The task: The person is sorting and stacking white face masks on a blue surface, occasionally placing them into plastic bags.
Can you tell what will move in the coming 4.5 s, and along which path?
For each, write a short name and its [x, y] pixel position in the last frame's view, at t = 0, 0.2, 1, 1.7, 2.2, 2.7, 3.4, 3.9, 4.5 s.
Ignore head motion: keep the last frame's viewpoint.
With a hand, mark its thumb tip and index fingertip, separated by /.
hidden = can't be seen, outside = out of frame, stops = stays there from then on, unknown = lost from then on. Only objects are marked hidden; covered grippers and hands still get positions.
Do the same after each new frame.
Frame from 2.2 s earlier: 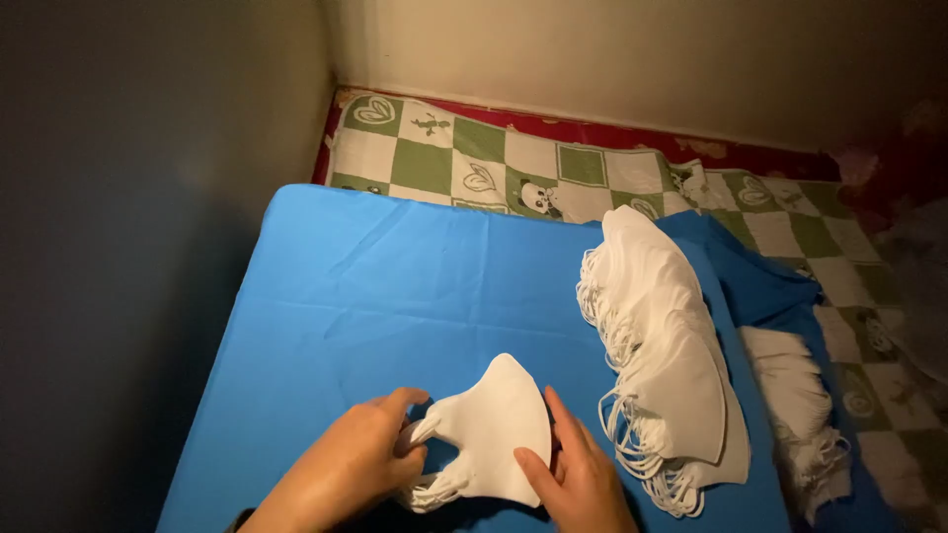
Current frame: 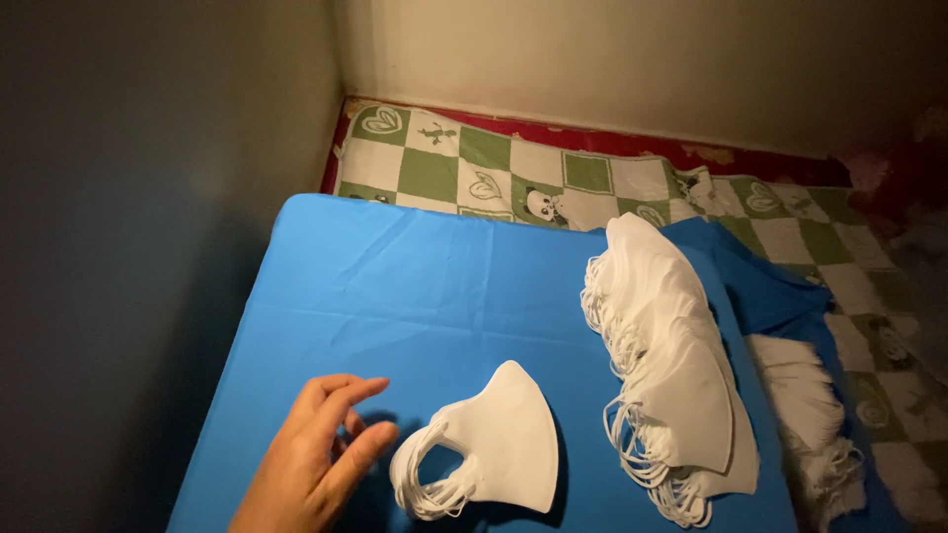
stack of white face masks: [496, 441] [496, 441] [496, 441] [489, 451] [487, 455] [443, 478] [446, 440] [446, 441] [453, 431]
clear plastic bag: hidden [768, 418] [404, 311] [404, 311] [439, 279] [441, 329] [440, 323] [438, 318] [445, 316]
left hand: [388, 428]/[387, 397] [422, 458]/[423, 401] [334, 364]/[269, 294] [399, 415]/[437, 389] [409, 333]/[433, 275] [424, 386]/[436, 353] [430, 374]/[439, 366] [422, 364]/[435, 352] [430, 368]/[443, 335]

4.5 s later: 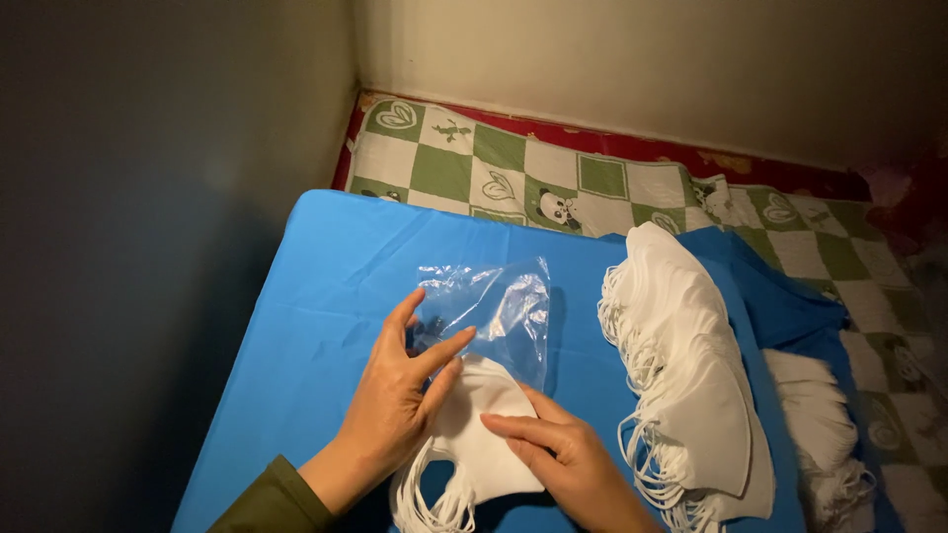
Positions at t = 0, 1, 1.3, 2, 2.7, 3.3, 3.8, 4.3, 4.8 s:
stack of white face masks: [477, 432] [487, 426] [480, 421] [451, 407] [457, 397] [468, 361] [465, 332] [454, 311] [462, 320]
clear plastic bag: [484, 318] [481, 321] [475, 315] [472, 314] [473, 310] [464, 308] [456, 313] [455, 317] [458, 331]
left hand: [458, 367]/[471, 335] [462, 397]/[445, 310] [461, 402]/[404, 330] [433, 372]/[426, 343] [425, 389]/[421, 342] [424, 398]/[419, 344] [437, 414]/[457, 369] [436, 420]/[454, 381] [443, 385]/[422, 350]
right hand: [512, 448]/[485, 426] [528, 431]/[503, 384] [520, 427]/[498, 383] [507, 438]/[482, 370] [506, 422]/[471, 363] [488, 374]/[463, 322] [479, 364]/[453, 299] [457, 345]/[456, 287] [500, 413]/[496, 367]

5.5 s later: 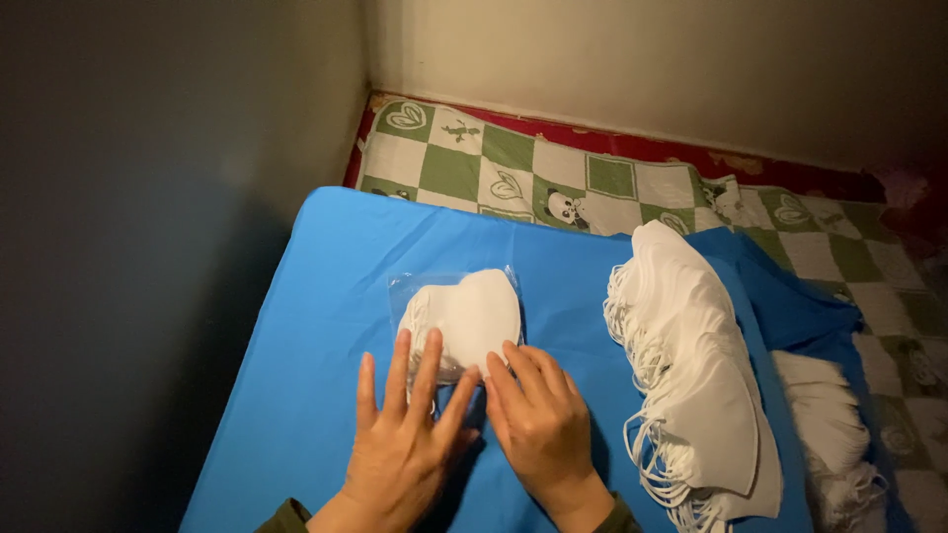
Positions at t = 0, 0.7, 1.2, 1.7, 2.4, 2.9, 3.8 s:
stack of white face masks: [464, 323] [464, 323] [464, 323] [484, 333] [483, 345] [483, 350] [480, 376]
clear plastic bag: [459, 333] [459, 333] [459, 333] [485, 347] [483, 351] [482, 353] [479, 376]
left hand: [472, 427]/[475, 365] [481, 479]/[421, 392] [432, 427]/[436, 358] [424, 380]/[430, 369] [443, 411]/[431, 408] [434, 381]/[402, 316] [436, 417]/[457, 371]
right hand: [491, 385]/[491, 354] [473, 391]/[479, 354] [486, 435]/[488, 377] [525, 456]/[507, 420] [551, 410]/[543, 407] [531, 388]/[536, 397] [527, 405]/[522, 401]

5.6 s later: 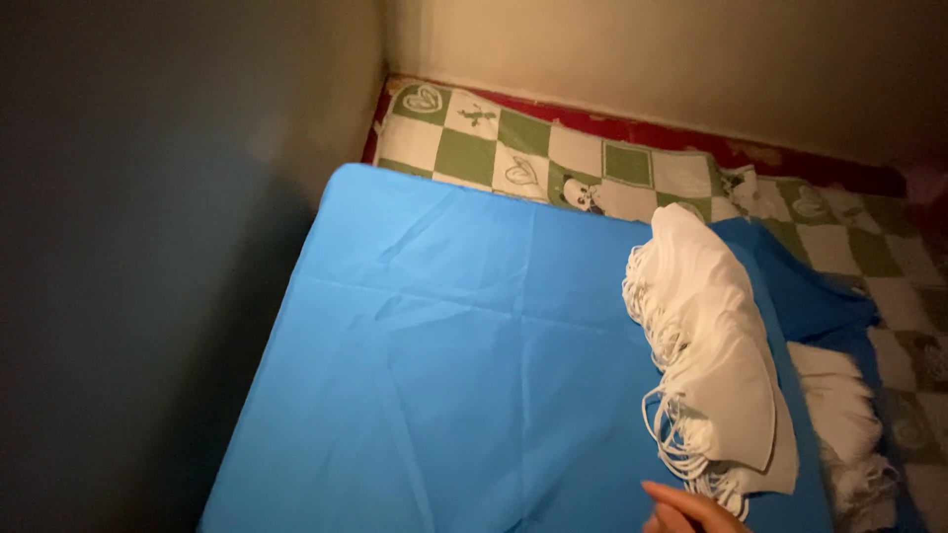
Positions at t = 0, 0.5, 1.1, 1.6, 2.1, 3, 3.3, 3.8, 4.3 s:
white face mask: [733, 409] [733, 409] [733, 409] [748, 421] [735, 415] [729, 413] [731, 416] [735, 430] [596, 408]

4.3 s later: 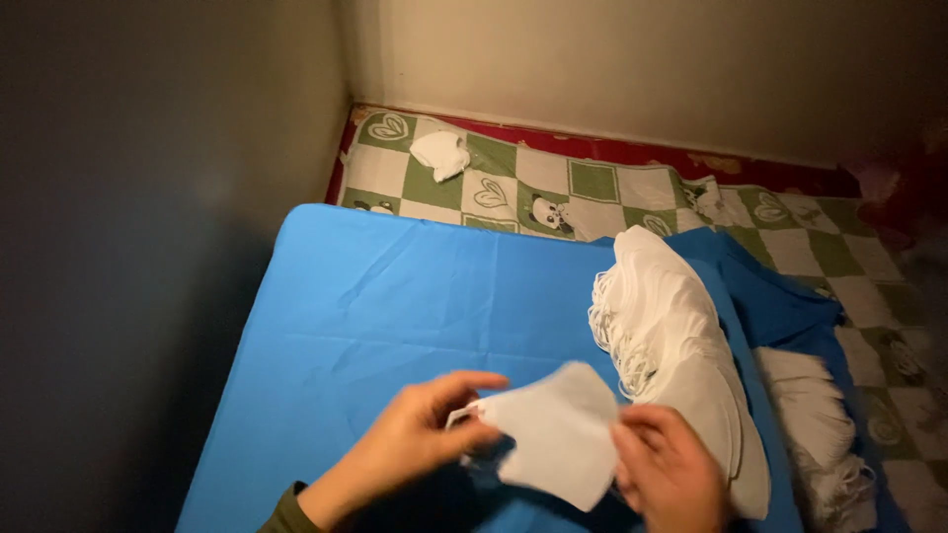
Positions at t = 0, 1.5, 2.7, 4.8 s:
white face mask: [552, 434] [503, 409] hidden hidden
white face mask: [696, 412] [678, 421] [496, 410] [506, 379]
white face mask: hidden hidden [691, 417] [552, 446]
left hand: [492, 436]/[508, 389] [456, 386]/[462, 355] [421, 401]/[431, 365] [483, 466]/[498, 362]
right hand: [617, 441]/[621, 419] [697, 437]/[719, 432] [539, 429]/[534, 394] [603, 471]/[600, 450]

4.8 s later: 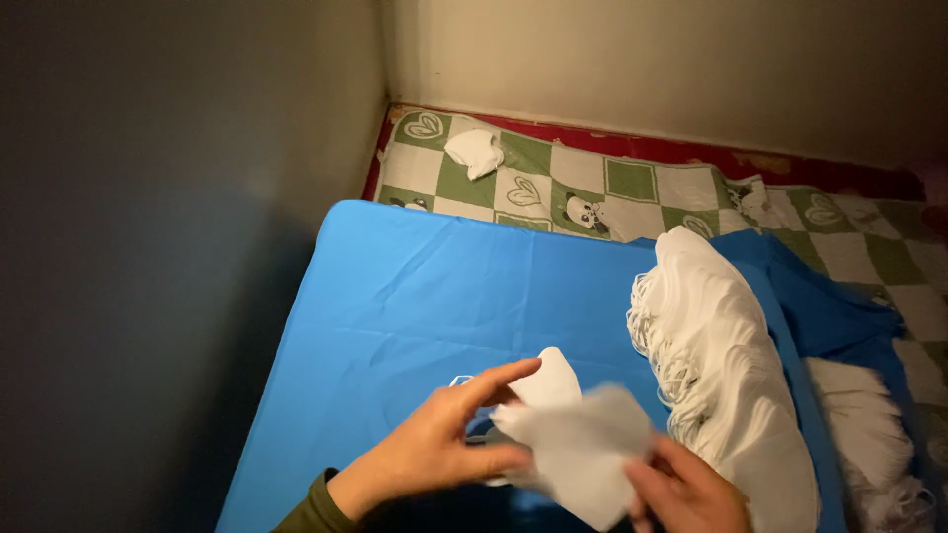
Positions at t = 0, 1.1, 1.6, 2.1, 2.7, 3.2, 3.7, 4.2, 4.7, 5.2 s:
white face mask: [585, 452] [538, 414] [538, 414] [538, 414] [538, 414] [538, 414] hidden hidden hidden hidden
white face mask: hidden hidden [762, 481] [765, 474] [752, 495] [565, 451] [533, 411] stops
white face mask: hidden hidden hidden hidden hidden [769, 483] [769, 483] [769, 483] [769, 483] [708, 483]
left hand: [522, 470]/[536, 364] [466, 402]/[473, 368] [486, 386]/[483, 355] [483, 389]/[482, 359] [490, 398]/[493, 365] [514, 452]/[532, 394] [464, 392]/[470, 368] [452, 397]/[464, 378] [455, 404]/[466, 373] [458, 406]/[464, 372]
right hand: [638, 480]/[634, 459] [604, 449]/[605, 409] [746, 488]/[794, 450] [738, 474]/[790, 432] [774, 517]/[784, 493] [589, 461]/[590, 416] [557, 422]/[575, 357] [555, 422]/[566, 376] [773, 462]/[813, 423] [717, 496]/[771, 451]

